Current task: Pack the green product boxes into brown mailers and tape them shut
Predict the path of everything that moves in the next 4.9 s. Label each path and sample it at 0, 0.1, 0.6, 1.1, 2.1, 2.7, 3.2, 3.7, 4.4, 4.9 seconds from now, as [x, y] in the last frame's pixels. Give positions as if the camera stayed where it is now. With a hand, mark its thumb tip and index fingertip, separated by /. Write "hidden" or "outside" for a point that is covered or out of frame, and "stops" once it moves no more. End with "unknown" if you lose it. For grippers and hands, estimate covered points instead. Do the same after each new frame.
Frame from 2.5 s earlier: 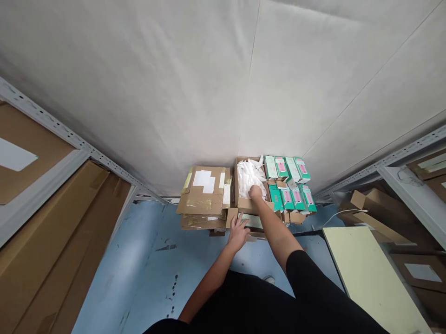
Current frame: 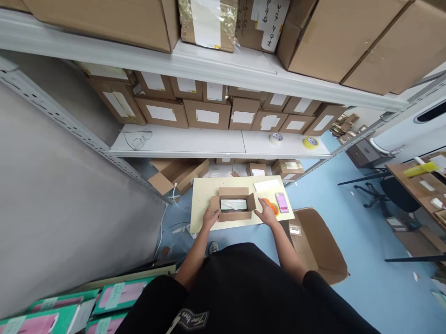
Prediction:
orange and blue tape dispenser: [272, 207] [272, 207] [272, 207] [272, 207] [272, 207] [266, 206] [262, 197] [249, 201] [253, 210] [254, 204]
left hand: [220, 210]/[214, 203] [225, 214]/[220, 203] [220, 224]/[227, 210] [222, 210]/[220, 201] [222, 206]/[218, 206] [227, 201]/[222, 200] [230, 201]/[224, 199] [231, 202]/[224, 200] [254, 201]/[250, 204] [253, 197]/[250, 198]
right hand: [255, 211]/[257, 198] [253, 212]/[257, 199] [242, 225]/[244, 208] [246, 209]/[248, 203] [254, 207]/[258, 199] [262, 211]/[264, 207] [262, 203]/[261, 199] [250, 206]/[249, 203] [253, 218]/[251, 211] [255, 213]/[253, 206]

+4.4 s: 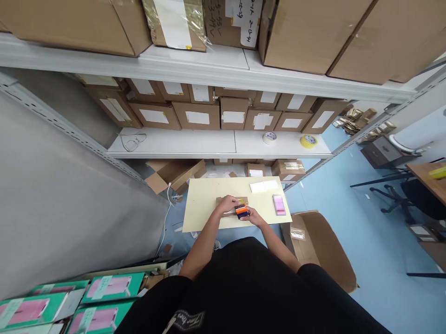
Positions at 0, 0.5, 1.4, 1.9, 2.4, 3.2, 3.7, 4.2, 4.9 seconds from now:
small brown mailer box: [231, 206] [231, 206] [231, 206] [231, 206] [231, 206] [236, 205] [229, 204] [209, 208] [235, 205]
orange and blue tape dispenser: [242, 212] [243, 205] [242, 200] [232, 204] [230, 205] [256, 203] [259, 201] [215, 203] [270, 210]
left hand: [242, 202]/[239, 205] [239, 198]/[238, 199] [215, 194]/[217, 196] [211, 205]/[212, 207] [216, 207]/[216, 212] [226, 200]/[226, 202] [216, 199]/[217, 204] [206, 197]/[204, 197] [231, 197]/[228, 194]
right hand: [240, 219]/[240, 212] [241, 214]/[241, 207] [240, 201]/[246, 203] [228, 205]/[236, 204] [226, 207]/[236, 205] [251, 205]/[260, 201] [253, 202]/[263, 202] [211, 204]/[221, 200] [269, 208]/[277, 212]

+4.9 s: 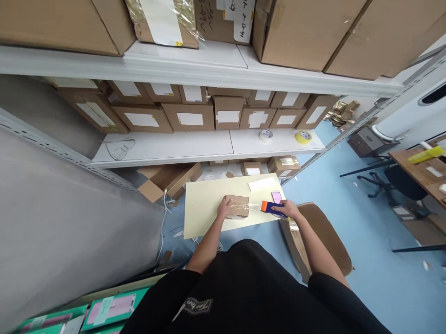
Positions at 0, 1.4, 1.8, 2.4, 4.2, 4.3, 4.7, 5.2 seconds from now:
small brown mailer box: [237, 207] [244, 210] [236, 207] [220, 208] [226, 200] [229, 200] [232, 196] [233, 194]
orange and blue tape dispenser: [272, 208] [269, 210] [267, 209] [225, 202] [260, 204] stops
left hand: [232, 198]/[228, 196] [234, 203]/[228, 200] [224, 203]/[218, 201] [213, 199]/[208, 200] [219, 196]/[216, 195] [221, 197]/[219, 194] [224, 205]/[227, 207] [247, 186]/[247, 182]
right hand: [271, 207]/[278, 209] [269, 210]/[275, 209] [266, 209]/[273, 210] [222, 203]/[229, 198] unknown

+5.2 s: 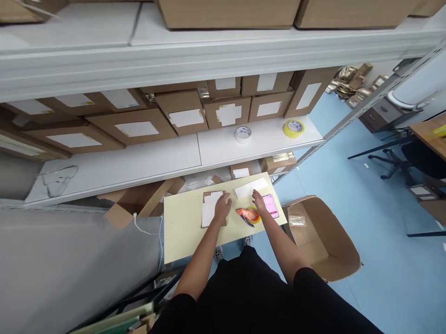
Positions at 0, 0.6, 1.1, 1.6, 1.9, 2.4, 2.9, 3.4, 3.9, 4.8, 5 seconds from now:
white shipping label: [259, 185] [256, 184] [260, 188] [260, 189] [270, 183] [246, 197] [211, 206] [219, 203] [222, 203] [233, 212] [227, 209]
left hand: [230, 199]/[230, 194] [245, 201]/[244, 193] unknown
right hand: [253, 194]/[252, 189] [255, 184]/[260, 189] [262, 189]/[261, 189] [268, 187]/[267, 189] [276, 185]/[275, 186] [252, 200]/[252, 188] [232, 216]/[230, 215] [237, 218]/[237, 218] [239, 217]/[238, 217] [236, 212]/[238, 213] [232, 210]/[235, 211]

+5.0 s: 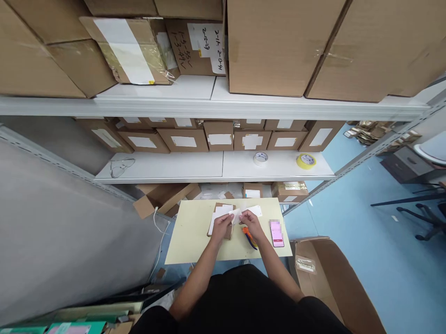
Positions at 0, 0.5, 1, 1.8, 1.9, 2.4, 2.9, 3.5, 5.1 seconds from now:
small brown mailer box: [220, 219] [220, 219] [220, 219] [220, 219] [220, 219] [220, 219] [224, 220] [223, 220] [302, 253]
white shipping label: [235, 217] [187, 206] [127, 223] [209, 221] [212, 222] [223, 223] [223, 223] [218, 222] hidden
translucent label backing paper: hidden [218, 208] [153, 199] hidden hidden hidden hidden hidden hidden
left hand: [234, 214]/[234, 217] [182, 207]/[185, 208] [122, 229]/[129, 230] [200, 232]/[200, 229] [205, 231]/[203, 231] [219, 232]/[218, 232] [221, 232]/[217, 231] [222, 234]/[223, 223] [319, 262]/[320, 253]
right hand: [240, 216]/[242, 219] [221, 210]/[226, 208] [156, 198]/[163, 199] [203, 231]/[208, 235] [209, 233]/[212, 237] [229, 233]/[234, 226] [231, 234]/[236, 227] [223, 238]/[225, 233] [325, 275]/[321, 271]

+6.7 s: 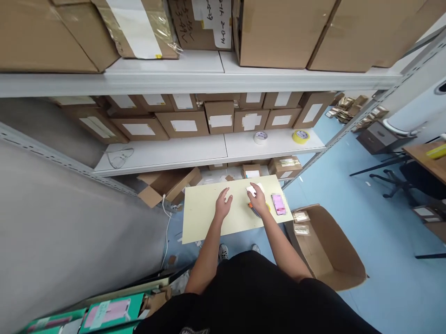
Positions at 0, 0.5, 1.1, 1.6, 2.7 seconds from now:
orange and blue tape dispenser: [254, 206] [258, 208] [258, 207] [247, 189] [226, 187]
left hand: [231, 195]/[230, 188] [245, 213]/[243, 207] [246, 220]/[244, 215] [224, 194]/[225, 188] [217, 198]/[220, 196]
right hand: [249, 192]/[249, 183] [258, 209]/[259, 206] [259, 211]/[261, 208] [249, 197]/[251, 191] [230, 197]/[231, 193]

